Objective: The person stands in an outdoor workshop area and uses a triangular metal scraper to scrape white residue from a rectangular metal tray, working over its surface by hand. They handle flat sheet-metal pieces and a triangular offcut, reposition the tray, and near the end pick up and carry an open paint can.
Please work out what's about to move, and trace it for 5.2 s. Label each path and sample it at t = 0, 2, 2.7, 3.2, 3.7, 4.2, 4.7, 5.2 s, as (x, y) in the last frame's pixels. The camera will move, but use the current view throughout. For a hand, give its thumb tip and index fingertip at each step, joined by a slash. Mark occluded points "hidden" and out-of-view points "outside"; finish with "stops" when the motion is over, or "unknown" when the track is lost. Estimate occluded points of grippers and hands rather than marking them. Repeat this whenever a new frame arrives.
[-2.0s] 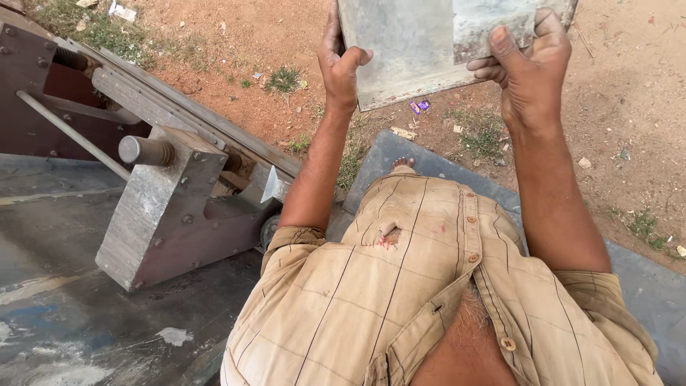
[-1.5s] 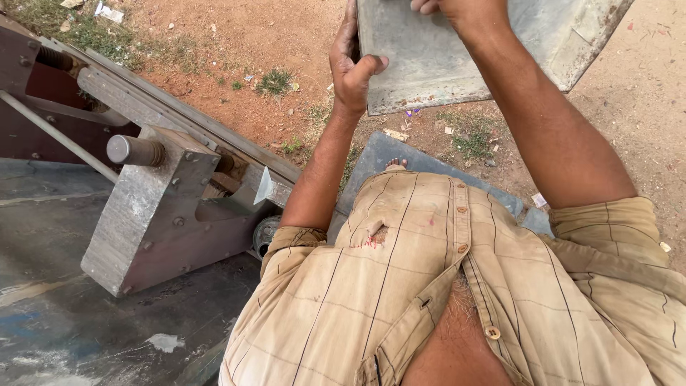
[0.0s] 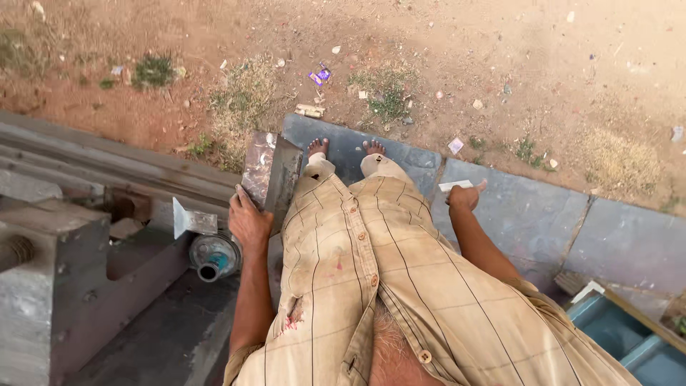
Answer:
rectangular metal tray: (270, 177) hidden hidden hidden hidden (25, 378) stops
flat sheet-metal scraper: (454, 186) (169, 168) (193, 236) (167, 266) (135, 303) (95, 348) outside outside
open silver and teal paint can: (213, 266) hidden hidden hidden hidden (117, 352) outside outside
left hand: (264, 207)/(235, 182) (174, 369)/(180, 357) (218, 334)/(231, 322) (328, 319)/(343, 304) (326, 309)/(339, 289) (226, 320)/(233, 314) outside/(59, 383) (39, 379)/(58, 360)
right hand: (455, 183)/(457, 184) (166, 171)/(150, 145) (176, 239)/(184, 244) unknown

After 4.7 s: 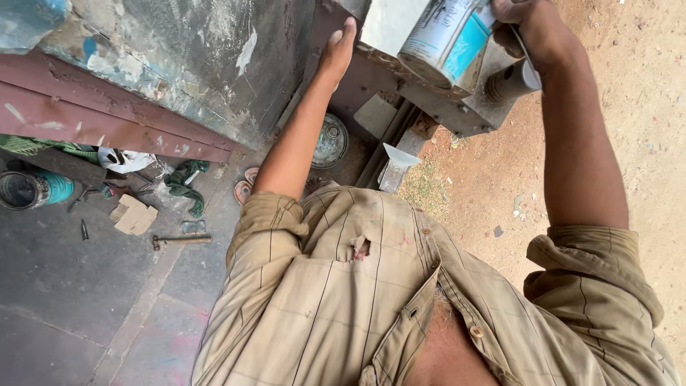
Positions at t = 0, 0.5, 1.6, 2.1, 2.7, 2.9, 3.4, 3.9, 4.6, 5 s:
rectangular metal tray: (394, 26) (423, 52) (386, 153) (347, 184) (373, 181) (381, 172) (347, 184) (347, 211) (389, 249) (539, 275)
flat sheet-metal scraper: (526, 56) (577, 119) (569, 289) (566, 277) (567, 282) (560, 295) (514, 332) (511, 346) outside outside
open silver and teal paint can: (448, 38) (511, 63) (543, 214) (532, 213) (542, 218) (542, 228) (499, 263) (498, 272) (514, 351) outside
left hand: (357, 3)/(357, 26) (380, 18)/(376, 33) (317, 147)/(323, 127) (301, 213)/(297, 206) (323, 212)/(322, 203) (320, 192)/(322, 182) (285, 180)/(289, 167) (295, 217)/(296, 214) (348, 264)/(337, 256) (492, 256)/(489, 234)
right hand: (498, 5)/(496, 20) (560, 41)/(559, 65) (577, 237)/(572, 245) (556, 226)/(558, 221) (565, 236)/(569, 231) (561, 248)/(566, 245) (518, 281)/(524, 272) (515, 292)/(520, 292) (515, 371)/(520, 371) outside

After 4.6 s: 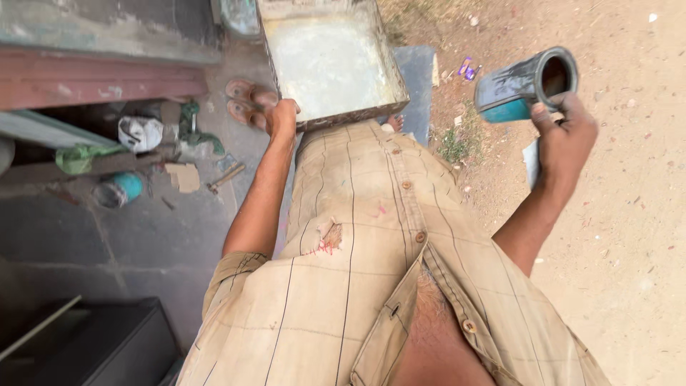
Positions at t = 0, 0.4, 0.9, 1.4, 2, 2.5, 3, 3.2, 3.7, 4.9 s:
rectangular metal tray: (330, 62) outside outside (397, 84) outside (393, 89) (407, 27) (325, 87) (238, 113) (322, 183)
flat sheet-metal scraper: (532, 163) (536, 227) (517, 242) (495, 254) (513, 232) (518, 243) (543, 190) (520, 158) (376, 44) hidden
open silver and teal paint can: (525, 86) (562, 168) (555, 187) (527, 199) (547, 170) (542, 182) (549, 117) (513, 84) outside hidden
left hand: (296, 106)/(288, 105) outside outside (370, 77)/(356, 76) outside (365, 80)/(355, 85) (343, 42)/(343, 46) (285, 94)/(286, 102) (224, 141)/(232, 149) (344, 225)/(350, 221)
right hand: (534, 110)/(543, 107) (562, 182)/(568, 186) (553, 205)/(559, 210) (522, 219)/(531, 222) (542, 192)/(551, 193) (542, 199)/(550, 201) (555, 138)/(566, 140) (523, 101)/(533, 104) outside unknown

